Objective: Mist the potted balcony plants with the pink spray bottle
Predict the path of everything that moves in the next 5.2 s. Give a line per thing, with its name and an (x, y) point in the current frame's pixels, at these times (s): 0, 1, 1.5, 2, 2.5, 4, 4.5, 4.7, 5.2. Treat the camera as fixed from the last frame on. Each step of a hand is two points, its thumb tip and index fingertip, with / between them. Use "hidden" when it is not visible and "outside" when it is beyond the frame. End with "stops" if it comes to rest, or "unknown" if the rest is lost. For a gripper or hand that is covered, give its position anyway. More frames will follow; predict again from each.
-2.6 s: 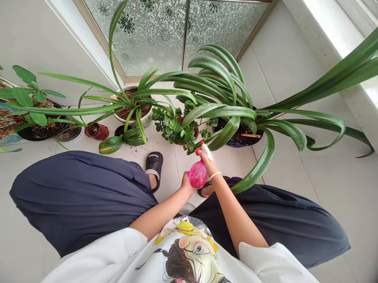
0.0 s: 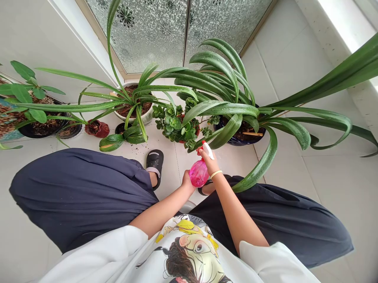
right hand: (199, 149)/(199, 150) (199, 149)/(198, 149) (200, 149)/(199, 152) (199, 149)/(198, 153) (194, 149)/(191, 152) (191, 152)/(190, 155) stops

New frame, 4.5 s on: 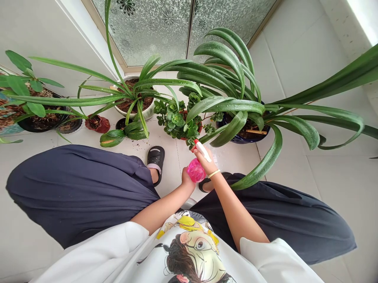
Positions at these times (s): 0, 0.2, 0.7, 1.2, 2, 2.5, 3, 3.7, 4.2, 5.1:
pink spray bottle: (197, 167) (197, 167) (197, 167) (198, 167) (198, 168) (198, 169) (197, 167) (202, 169) (203, 171) (205, 175)
left hand: (190, 164)/(195, 160) (190, 165)/(196, 162) (191, 165)/(196, 162) (191, 165)/(195, 162) (191, 166)/(196, 163) (191, 165)/(196, 162) (190, 164)/(196, 160) (197, 165)/(204, 165) (198, 165)/(205, 166) (208, 167)/(211, 168)
right hand: (194, 149)/(192, 153) (194, 149)/(192, 153) (194, 149)/(193, 153) (194, 149)/(192, 152) (194, 149)/(193, 152) (194, 149)/(193, 152) (192, 149)/(191, 151) (200, 147)/(199, 148) (196, 153)/(195, 144) (200, 152)/(200, 153)

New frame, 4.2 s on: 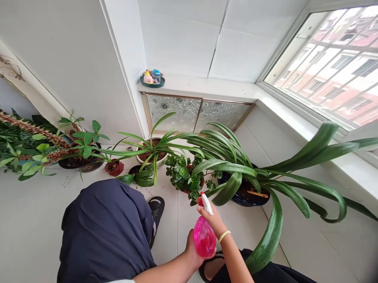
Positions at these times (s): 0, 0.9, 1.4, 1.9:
pink spray bottle: (204, 233) (207, 239) (204, 245) (207, 242)
left hand: (199, 226)/(206, 227) (210, 229)/(213, 229) (206, 238)/(208, 234) (209, 234)/(215, 235)
right hand: (198, 207)/(197, 197) (202, 207)/(202, 208) (199, 215)/(199, 217) (200, 208)/(200, 212)

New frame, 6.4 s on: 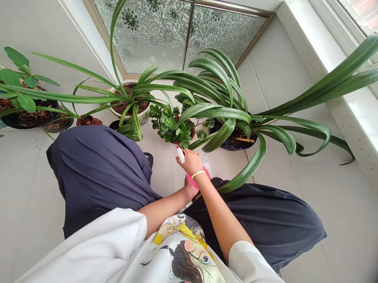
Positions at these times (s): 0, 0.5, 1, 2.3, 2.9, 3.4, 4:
pink spray bottle: (192, 176) (172, 158) (158, 143) (144, 129) (147, 131) (149, 132) (145, 130)
left hand: (192, 165)/(193, 171) (167, 158)/(170, 155) (149, 148)/(153, 145) (134, 138)/(141, 129) (137, 141)/(144, 130) (141, 138)/(144, 128) (137, 140)/(142, 130)
right hand: (178, 158)/(182, 155) (162, 136)/(164, 140) (144, 123)/(146, 127) unknown

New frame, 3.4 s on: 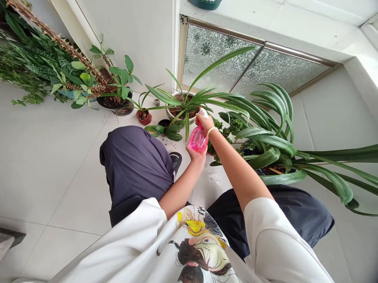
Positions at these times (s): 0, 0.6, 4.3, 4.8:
pink spray bottle: (199, 137) (198, 134) (175, 145) (170, 125)
right hand: (196, 114)/(196, 118) (200, 111)/(199, 111) (179, 127)/(179, 126) (233, 157)/(227, 142)

